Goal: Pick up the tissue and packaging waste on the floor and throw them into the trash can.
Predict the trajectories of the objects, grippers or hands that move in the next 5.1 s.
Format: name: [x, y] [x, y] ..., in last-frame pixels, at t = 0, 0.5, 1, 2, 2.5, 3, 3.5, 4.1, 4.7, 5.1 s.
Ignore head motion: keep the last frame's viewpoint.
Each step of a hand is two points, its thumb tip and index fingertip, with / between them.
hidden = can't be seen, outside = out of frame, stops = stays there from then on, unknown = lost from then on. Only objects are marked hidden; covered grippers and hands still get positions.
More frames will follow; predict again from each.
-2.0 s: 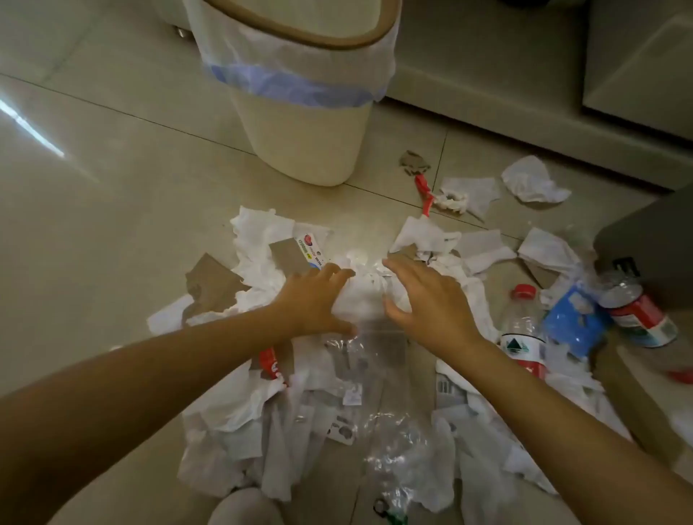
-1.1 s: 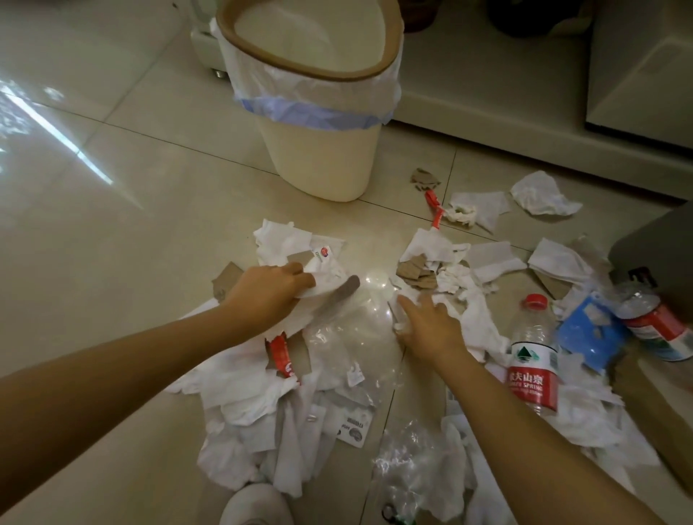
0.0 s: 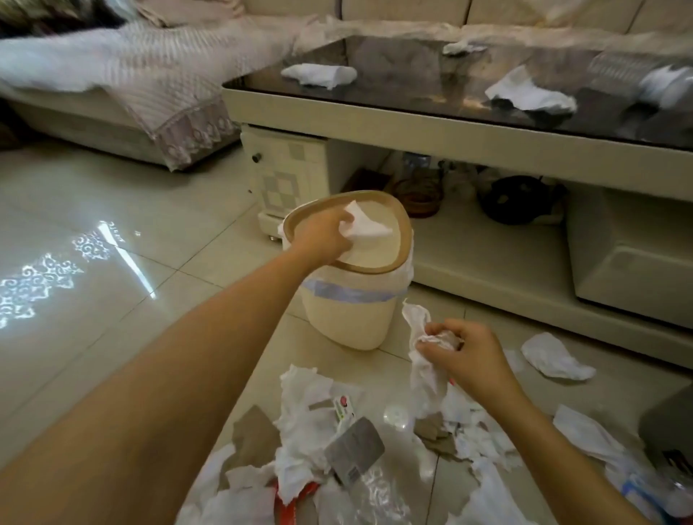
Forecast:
crumpled white tissue: [427, 355] [358, 203] hidden hidden hidden hidden hidden hidden hidden hidden
large crumpled white tissue: [303, 428] [303, 428] [303, 428] [295, 410] [298, 411] [294, 392] [311, 268] [318, 229] hidden hidden
card scrap with tissue: [354, 450] [354, 450] [354, 450] [344, 445] [357, 462] [336, 437] [372, 315] [362, 199] [365, 177] [360, 194]
left hand: [348, 238]/[352, 216] [310, 266]/[311, 249] [323, 399]/[323, 363] [284, 404]/[281, 396] [287, 402]/[283, 393] [283, 378]/[278, 369] [302, 264]/[296, 256] [332, 197]/[334, 206] [365, 244]/[344, 219] [360, 252]/[364, 245]
right hand: [418, 343]/[419, 332] [358, 194]/[365, 180] [362, 373]/[357, 355] [322, 517]/[332, 435] [342, 501]/[331, 468] [365, 427]/[353, 419] [391, 306]/[392, 294] [383, 189]/[388, 179] [370, 195]/[381, 189] [351, 207]/[368, 198]

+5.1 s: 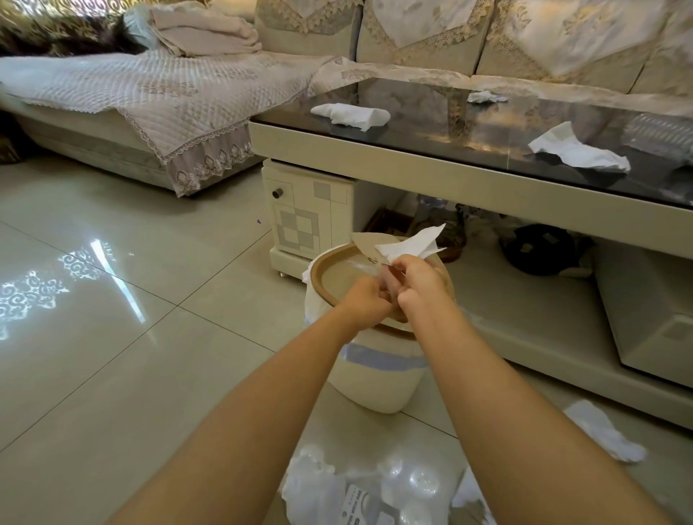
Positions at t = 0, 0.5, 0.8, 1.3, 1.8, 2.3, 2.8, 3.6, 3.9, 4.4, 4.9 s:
printed plastic packet with tissue: [364, 507] [364, 507] [364, 507] [364, 507] outside outside outside [393, 268] [400, 314] stops
left hand: [401, 314]/[408, 307] [344, 283]/[355, 281] [384, 335]/[384, 334] outside/[331, 478] outside outside [320, 508]/[335, 501] [400, 281]/[399, 262] [390, 331]/[392, 323] outside/[326, 461] outside/[343, 524]
right hand: [393, 262]/[408, 251] [424, 300]/[409, 274] [409, 321]/[410, 319] outside outside outside outside [410, 307]/[403, 295] [415, 363]/[412, 358] outside outside

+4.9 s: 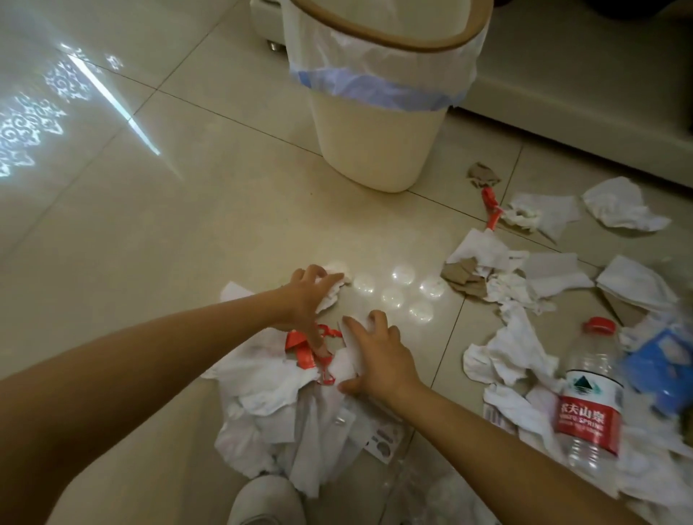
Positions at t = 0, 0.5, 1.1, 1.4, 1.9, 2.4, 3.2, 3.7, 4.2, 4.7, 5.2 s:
red wrapper strip with tissue: [303, 344] [316, 335] [300, 316] [275, 267] [286, 254] [315, 171] outside hidden hidden hidden hidden
white tissue sheet: [348, 359] [351, 368] [349, 376] [317, 378] [330, 385] [377, 276] outside outside hidden hidden hidden
bunch of white tissues: [265, 379] [265, 379] [265, 379] [265, 379] [265, 379] [265, 379] [265, 379] [265, 379] [265, 379] [265, 379] [279, 351]
white tissues with red scrap: [310, 438] [310, 438] [310, 438] [310, 438] [310, 438] [310, 438] [310, 438] [310, 438] [310, 438] [310, 438] [343, 353]
clear packet with white label: [381, 435] [381, 435] [381, 435] [380, 438] [389, 387] [412, 369] stops
left hand: [322, 351]/[344, 273] [310, 322]/[318, 317] [305, 290]/[311, 289] [267, 257]/[284, 258] [282, 240]/[294, 247] [321, 147]/[326, 159] outside outside [335, 73]/[340, 84] [265, 307]/[256, 278] [281, 347]/[280, 327]
right hand: [337, 387]/[345, 316] [349, 358]/[349, 353] [343, 361]/[337, 342] [307, 403]/[308, 352] [350, 336]/[343, 330] [373, 220]/[388, 227] [462, 18]/[465, 17] outside [384, 23]/[375, 30] [316, 290]/[310, 282] [327, 331]/[322, 319]

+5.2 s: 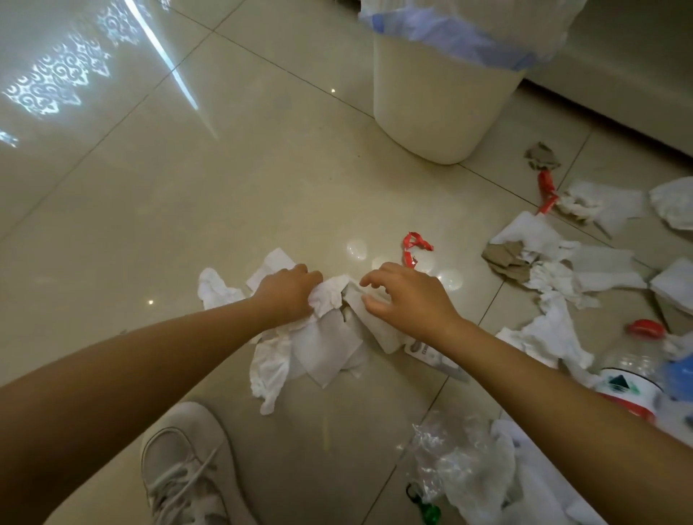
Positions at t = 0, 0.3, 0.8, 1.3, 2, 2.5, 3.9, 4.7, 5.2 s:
bunch of white tissues: [323, 298] [329, 242] [294, 233] [357, 135] outside hidden hidden hidden hidden
white tissues with red scrap: [375, 316] [387, 305] [357, 315] [395, 235] outside outside hidden hidden hidden
tissue with brown cardboard scrap: [520, 247] [520, 247] [520, 247] [520, 247] [520, 247] [520, 247] [549, 245] [500, 209] [521, 116]
large wad of white tissues: [558, 279] [558, 279] [558, 279] [558, 279] [558, 279] [558, 279] [571, 273] [515, 264] [616, 104]
left hand: [313, 303]/[313, 284] [325, 241]/[327, 232] [288, 231]/[291, 220] [358, 138]/[363, 124] outside outside [557, 254]/[554, 244] [514, 222]/[512, 221] [556, 119]/[547, 109]
right hand: [364, 291]/[359, 279] [386, 285]/[392, 255] [360, 334]/[354, 290] [410, 227]/[420, 228] outside outside [588, 274]/[626, 243] [542, 267]/[537, 263] [646, 96]/[668, 83]

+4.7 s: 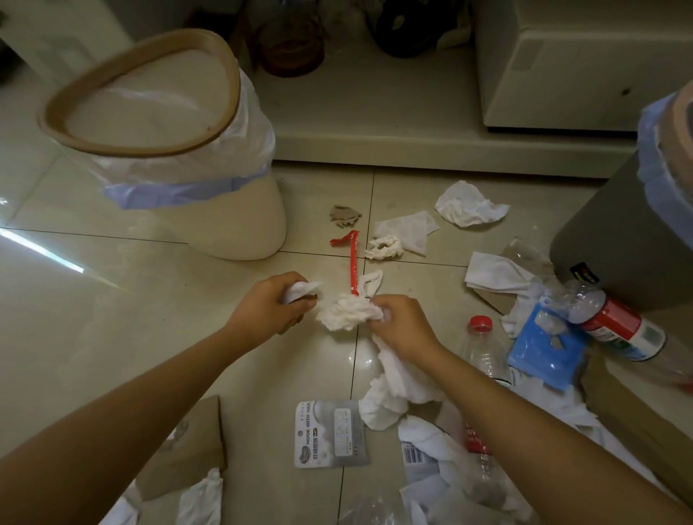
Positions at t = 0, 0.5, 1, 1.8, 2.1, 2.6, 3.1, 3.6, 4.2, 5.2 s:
tissue with brown cardboard scrap: [301, 291] [234, 235] [89, 84] hidden hidden hidden hidden hidden hidden hidden
large wad of white tissues: [363, 316] [316, 190] [164, 42] outside [197, 136] stops
tissue scraps with red strip: [383, 246] [383, 246] [383, 246] [383, 246] [383, 246] [383, 246] [383, 246] [385, 247] [371, 258] [408, 248]
left hand: [314, 299]/[311, 300] [256, 231]/[251, 223] [111, 47]/[108, 46] [52, 77]/[60, 72] [80, 99]/[91, 89] [305, 216]/[305, 206] [377, 297]/[357, 217] [374, 285]/[361, 208] [374, 281]/[359, 213] [411, 255]/[417, 236]
right hand: [367, 319]/[362, 318] [299, 196]/[301, 185] outside outside [111, 25]/[106, 4] [350, 174]/[346, 174] [396, 242]/[402, 226] [377, 260]/[400, 212] [360, 268]/[370, 236] [443, 241]/[456, 226]

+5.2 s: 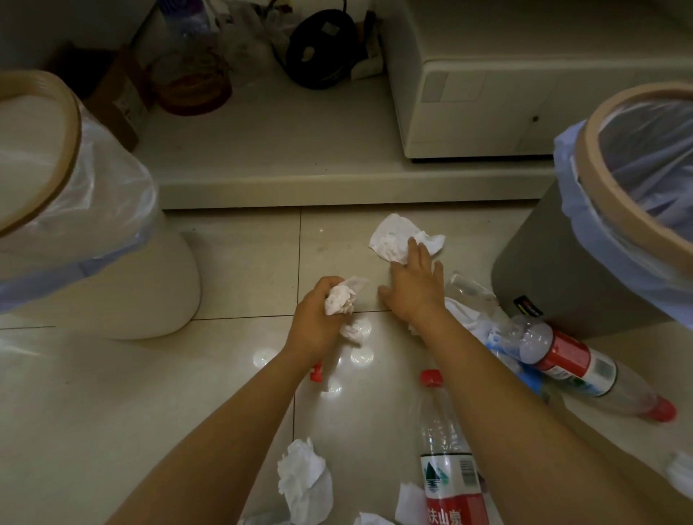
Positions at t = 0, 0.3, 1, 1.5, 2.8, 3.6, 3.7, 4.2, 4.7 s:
tissue scraps with red strip: [342, 300] [344, 304] [320, 319] [92, 219] hidden hidden hidden hidden hidden
crumpled white tissue: [402, 238] [406, 247] [384, 310] [193, 182] [22, 190] stops
left hand: [345, 310]/[348, 288] [347, 313]/[352, 292] [332, 331]/[325, 304] [83, 244]/[61, 190] outside outside outside outside outside
right hand: [380, 285]/[393, 265] [389, 278]/[397, 262] [406, 340]/[398, 326] [194, 239]/[176, 233] outside outside outside outside outside

